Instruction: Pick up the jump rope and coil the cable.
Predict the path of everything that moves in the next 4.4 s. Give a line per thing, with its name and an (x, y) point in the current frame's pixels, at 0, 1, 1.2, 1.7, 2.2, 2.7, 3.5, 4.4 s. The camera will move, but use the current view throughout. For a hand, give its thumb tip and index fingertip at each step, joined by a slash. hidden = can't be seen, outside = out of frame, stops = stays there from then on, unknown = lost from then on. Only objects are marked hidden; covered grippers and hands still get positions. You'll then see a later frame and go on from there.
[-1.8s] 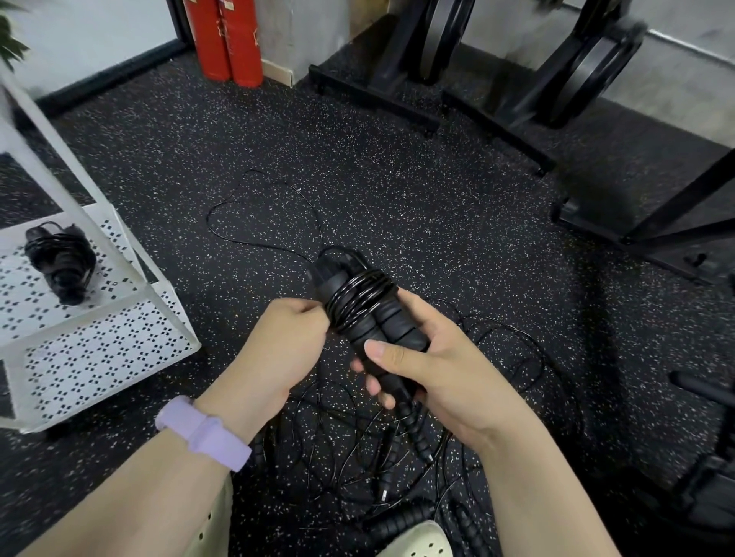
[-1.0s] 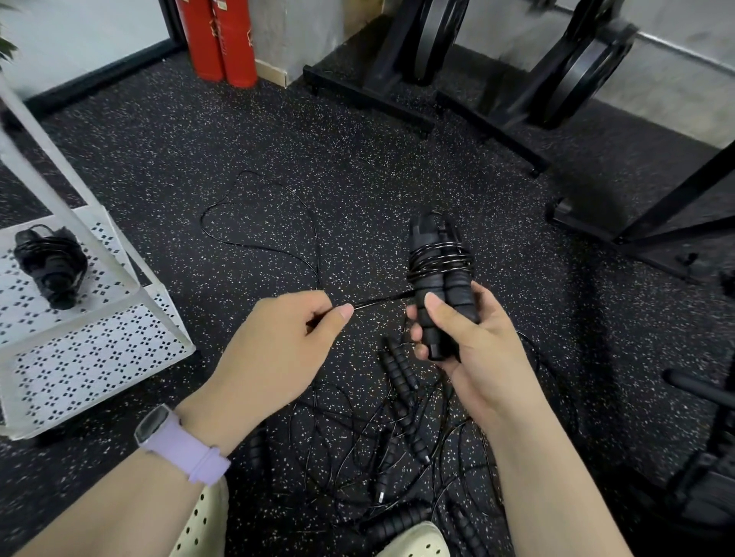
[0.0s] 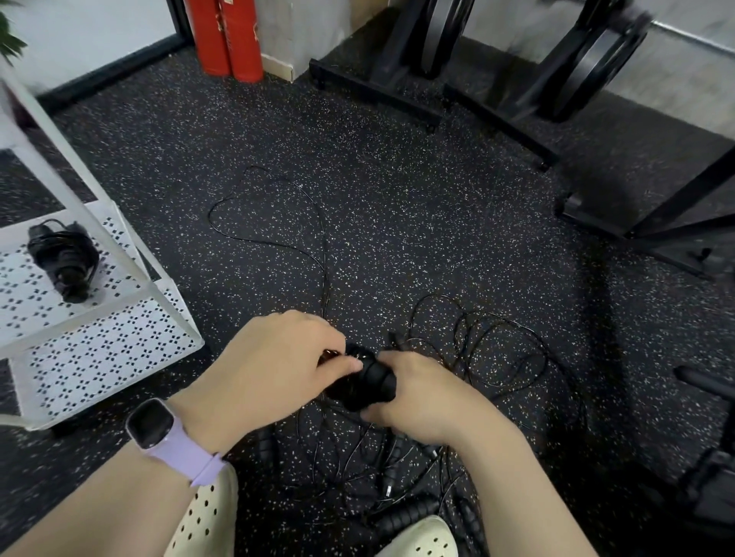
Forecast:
black jump rope with foam handles: (361, 379) (332, 350) (359, 309) (542, 267) (480, 315) (312, 438) (430, 262) (346, 312)
left hand: (365, 350)/(323, 363) (353, 316)/(351, 330) (338, 295)/(336, 328) (340, 321)/(301, 344) (330, 286)/(320, 329) (248, 233)/(249, 270) (337, 290)/(325, 332) (356, 279)/(345, 357)
right hand: (364, 410)/(373, 391) (348, 374)/(346, 282) (362, 331)/(342, 304) (540, 266)/(525, 265) (470, 325)/(485, 297) (334, 440)/(300, 409) (416, 302)/(416, 271) (357, 362)/(357, 275)

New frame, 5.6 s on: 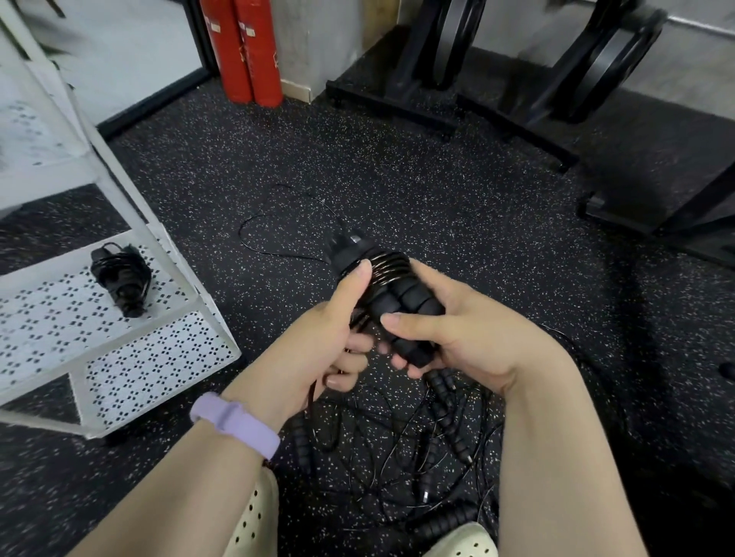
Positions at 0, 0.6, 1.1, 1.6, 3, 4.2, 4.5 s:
black jump rope with foam handles: (388, 293) (376, 290) (362, 272) (415, 314) (395, 295) (400, 302) (423, 308)
left hand: (376, 262)/(374, 325) (369, 291)/(380, 319) (365, 245)/(364, 310) (413, 287)/(421, 333) (422, 369)/(373, 324) (407, 342)/(378, 338) (417, 326)/(404, 338)
right hand: (382, 325)/(374, 270) (403, 323)/(376, 242) (377, 296)/(416, 224) (388, 326)/(371, 309) (367, 291)/(393, 293) (378, 309)/(365, 297) (403, 312)/(386, 300)

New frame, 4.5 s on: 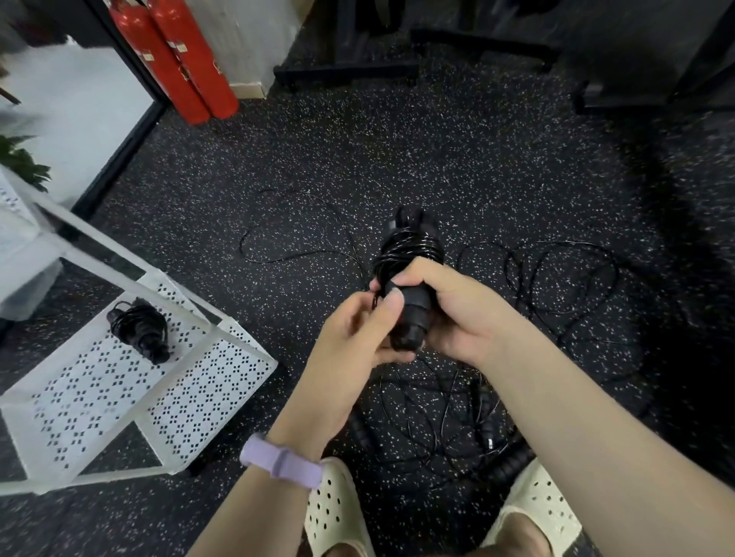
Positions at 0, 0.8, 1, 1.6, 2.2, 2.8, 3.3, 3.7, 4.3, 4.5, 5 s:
black jump rope with foam handles: (409, 273) (453, 244) (442, 238) (418, 245) (471, 251) (445, 245) (428, 252) (413, 252) (391, 237) (361, 227) (173, 276)
left hand: (403, 295)/(402, 308) (437, 299)/(421, 282) (422, 294)/(414, 275) (395, 274)/(383, 276) (416, 288)/(410, 304) (403, 258)/(412, 286) (387, 263)/(411, 264) (374, 256)/(399, 258) (383, 239)/(407, 272) (359, 260)/(381, 270) (225, 305)/(245, 297)
right hand: (389, 284)/(373, 276) (430, 232)/(395, 241) (423, 225)/(386, 230) (420, 224)/(389, 231) (445, 233)/(431, 235) (418, 241)/(413, 233) (415, 232)/(400, 232) (407, 230)/(392, 234) (397, 204)/(383, 225) (384, 179)/(357, 210) (220, 255)/(216, 249)

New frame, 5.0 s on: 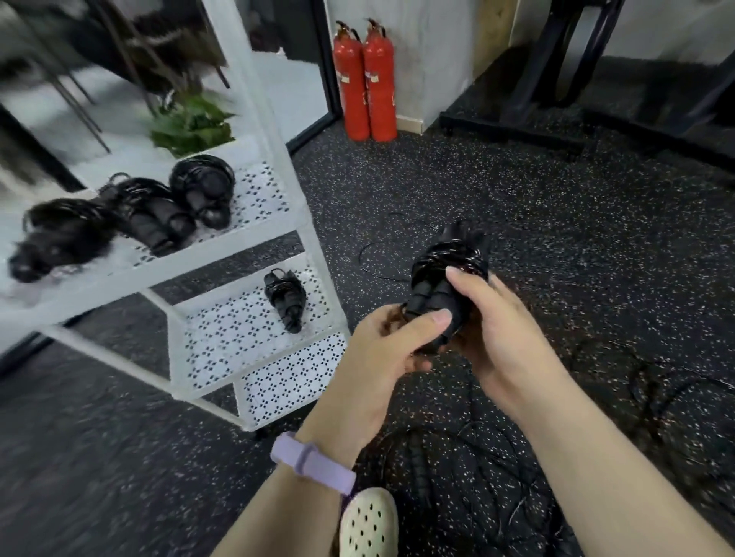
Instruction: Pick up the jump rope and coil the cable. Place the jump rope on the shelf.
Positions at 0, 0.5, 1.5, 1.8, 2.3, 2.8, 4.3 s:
black jump rope with foam handles: (446, 285) (301, 334) (242, 303) (249, 307) (245, 313) stops
black jump rope with foam handles: (420, 471) (420, 471) (420, 471) (420, 471) (420, 471) (420, 471) (420, 454)
left hand: (449, 320)/(442, 316) (316, 369)/(295, 339) (246, 322)/(233, 324) (252, 333)/(240, 331) (262, 319)/(227, 315) (340, 327)/(337, 333) (438, 470)/(425, 474)
right hand: (446, 274)/(435, 266) (284, 336)/(280, 320) (233, 308)/(249, 295) (238, 315)/(256, 298) (269, 314)/(276, 307) (388, 329)/(376, 328) (521, 452)/(501, 438)

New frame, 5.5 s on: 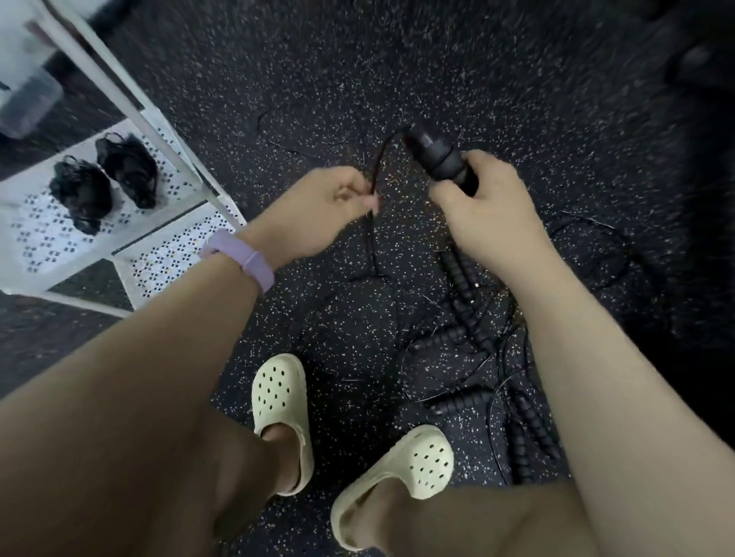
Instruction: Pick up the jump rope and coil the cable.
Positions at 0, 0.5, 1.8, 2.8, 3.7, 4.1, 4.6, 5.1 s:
black jump rope with foam handles: (443, 163) (463, 138) (485, 166) (486, 159) (587, 109) (555, 123) (499, 142) (477, 180)
left hand: (373, 200)/(376, 211) (396, 176)/(396, 189) (409, 80)/(429, 100) (434, 84)/(444, 100) (474, 144)/(443, 181) (436, 60)/(440, 101) outside/(380, 50) (419, 54)/(402, 111)
right hand: (435, 182)/(441, 186) (447, 160)/(447, 167) (426, 158)/(419, 140) (430, 170)/(423, 143) (532, 74)/(531, 81) (497, 100)/(484, 90) (459, 177)/(456, 175) (424, 195)/(418, 194)

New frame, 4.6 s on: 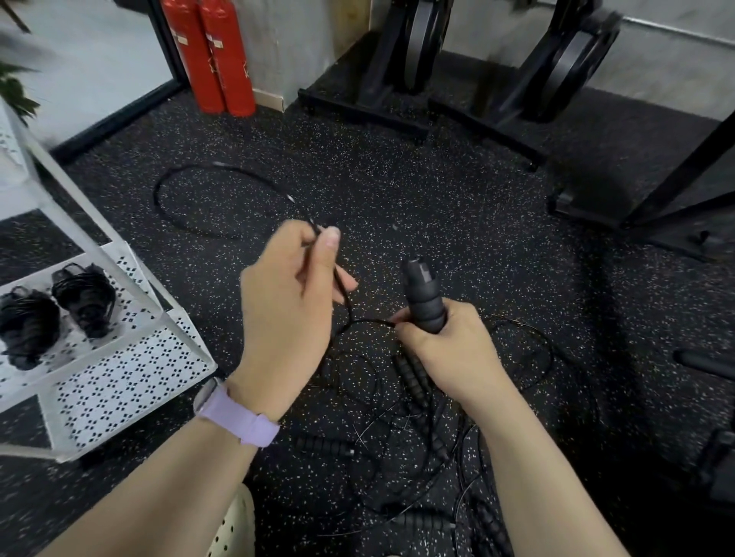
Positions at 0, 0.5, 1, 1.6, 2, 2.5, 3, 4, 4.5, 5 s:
black jump rope with foam handles: (426, 310) (412, 340) (469, 307) (436, 320) (482, 303) (530, 300) (500, 301) (492, 301) (475, 302) (429, 332)
left hand: (332, 231)/(335, 256) (363, 254)/(353, 285) (413, 346)/(406, 357) (393, 330)/(380, 359) (384, 307)/(406, 323) (326, 288)/(317, 259) (412, 344)/(410, 363) (405, 379)/(395, 361) (389, 330)/(384, 345) (353, 259)/(364, 274)
right hand: (400, 326)/(397, 325) (372, 355)/(368, 351) (418, 292)/(422, 296) (387, 320)/(397, 325) (440, 277)/(446, 288) (499, 258)/(506, 272) (473, 260)/(467, 267) (453, 270)/(455, 273) (439, 274)/(426, 270) (383, 337)/(379, 329)

